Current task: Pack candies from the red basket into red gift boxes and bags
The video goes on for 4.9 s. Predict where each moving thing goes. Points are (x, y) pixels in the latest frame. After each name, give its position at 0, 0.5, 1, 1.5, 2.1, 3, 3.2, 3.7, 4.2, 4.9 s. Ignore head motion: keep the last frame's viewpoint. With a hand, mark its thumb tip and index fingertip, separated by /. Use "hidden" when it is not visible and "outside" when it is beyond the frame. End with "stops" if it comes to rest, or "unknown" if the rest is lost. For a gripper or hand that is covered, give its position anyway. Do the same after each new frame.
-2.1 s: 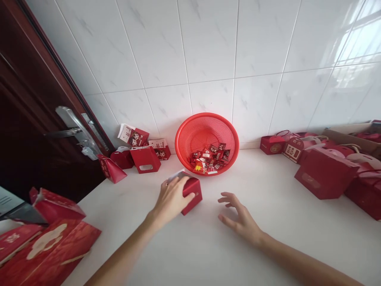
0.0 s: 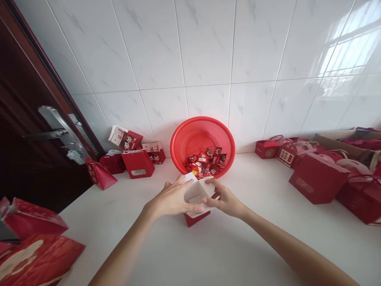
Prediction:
left hand: (200, 208)/(196, 189) (203, 206)/(201, 185) (196, 162)/(197, 161) (201, 161)/(199, 157) (201, 158)/(197, 157) (193, 162)/(195, 160) (194, 165)/(195, 161) (192, 168)/(195, 161) (194, 167)/(198, 160) (202, 160)/(200, 150)
right hand: (202, 199)/(203, 184) (219, 164)/(216, 164) (218, 169)/(215, 162) (212, 152)/(215, 156) (213, 157)/(215, 156) (210, 166)/(208, 158) (203, 178)/(201, 170) (208, 178)/(201, 171) (212, 155)/(213, 157) (206, 155)/(209, 154)

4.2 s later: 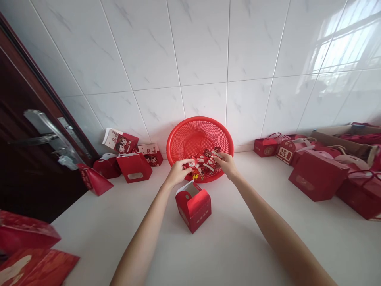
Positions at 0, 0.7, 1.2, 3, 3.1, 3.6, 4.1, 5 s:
handful of red wrapped candies: (213, 159) (207, 157) (207, 157) (232, 146) (233, 147) (231, 148) stops
left hand: (192, 169)/(196, 161) (200, 162)/(198, 151) (200, 159)/(197, 149) unknown
right hand: (211, 155)/(212, 158) (204, 157)/(207, 155) (204, 156)/(205, 153) (229, 137)/(229, 136) (229, 137)/(229, 136) (227, 138)/(227, 138) (224, 140)/(224, 140) (224, 141)/(224, 141)

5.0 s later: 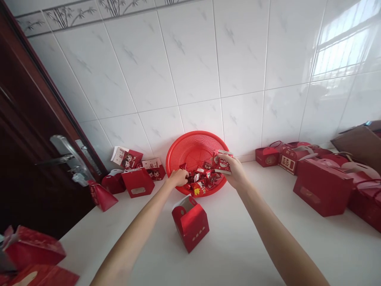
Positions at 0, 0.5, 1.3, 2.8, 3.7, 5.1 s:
small red gift box with gold emblem: (191, 226) (191, 226) (191, 226) (191, 226) (210, 214) (210, 213)
handful of red wrapped candies: (222, 162) (221, 162) (213, 167) (200, 184) (209, 183) (207, 179)
left hand: (185, 182)/(189, 181) (188, 181)/(190, 177) (205, 168)/(202, 161) (209, 198)/(208, 192) (194, 202)/(204, 185) (210, 209)/(210, 193)
right hand: (217, 155)/(218, 155) (217, 154)/(218, 154) (208, 160)/(209, 160) (194, 184)/(196, 182) (208, 185)/(207, 182) (205, 184)/(202, 183)

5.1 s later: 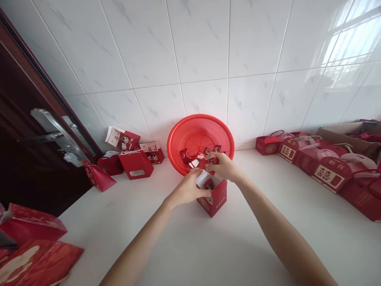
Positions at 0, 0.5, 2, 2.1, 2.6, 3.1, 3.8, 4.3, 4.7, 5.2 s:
small red gift box with gold emblem: (213, 195) (213, 195) (212, 195) (212, 195) (212, 194) (213, 195) (215, 195) (216, 196) (217, 202) (216, 201)
handful of red wrapped candies: (210, 164) (210, 171) (209, 174) (210, 174) hidden hidden hidden hidden hidden hidden
left hand: (213, 192)/(212, 177) (211, 198)/(206, 168) (211, 198)/(207, 166) (211, 198)/(203, 167) (211, 199)/(201, 166) (212, 198)/(203, 165) (214, 194)/(220, 182) (218, 196)/(220, 188) (219, 199)/(220, 191) (222, 197)/(217, 185)
right hand: (208, 168)/(206, 167) (209, 175)/(210, 175) (209, 169)/(209, 166) (213, 170)/(211, 165) (210, 175)/(212, 180) (212, 182)/(215, 180) (223, 181)/(222, 172) (225, 177)/(222, 171) (219, 186)/(217, 180) (226, 191)/(216, 187)

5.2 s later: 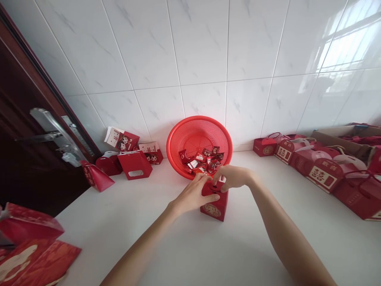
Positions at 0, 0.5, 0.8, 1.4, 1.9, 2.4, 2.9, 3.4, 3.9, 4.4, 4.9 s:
small red gift box with gold emblem: (214, 200) (214, 197) (214, 195) (210, 207) (221, 191) (211, 206) (209, 207) (208, 203) stops
left hand: (220, 197)/(215, 185) (219, 192)/(215, 190) (215, 188)/(212, 185) (206, 201)/(207, 188) (200, 198)/(199, 182) (207, 203)/(202, 183) (206, 204)/(206, 187) (204, 204)/(204, 186) (202, 201)/(204, 187) stops
right hand: (223, 191)/(214, 187) (217, 191)/(215, 182) (215, 199)/(210, 179) (213, 209)/(206, 186) (224, 188)/(221, 171) (213, 208)/(211, 179) (214, 203)/(211, 179) (214, 200)/(206, 188) (213, 199)/(207, 188) (211, 203)/(208, 184) (206, 204)/(209, 187)

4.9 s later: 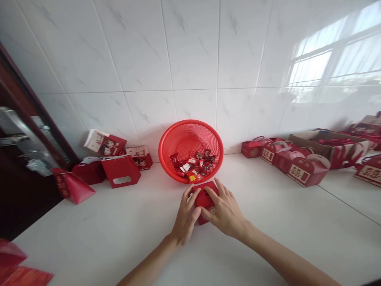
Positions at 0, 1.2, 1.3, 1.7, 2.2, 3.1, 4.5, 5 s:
small red gift box with gold emblem: (205, 203) (268, 164) (268, 163) (262, 158) stops
red gable box with cream label: hidden hidden hidden hidden hidden outside hidden (39, 239)
red patterned gift bag: outside outside outside outside outside outside outside (76, 196)
left hand: (197, 204)/(199, 188) (208, 215)/(208, 194) (208, 215)/(209, 195) (209, 217)/(209, 196) (210, 218)/(209, 197) (212, 217)/(211, 202) unknown
right hand: (202, 206)/(203, 189) (266, 170)/(275, 166) (263, 169)/(272, 165) (257, 164)/(263, 160) unknown

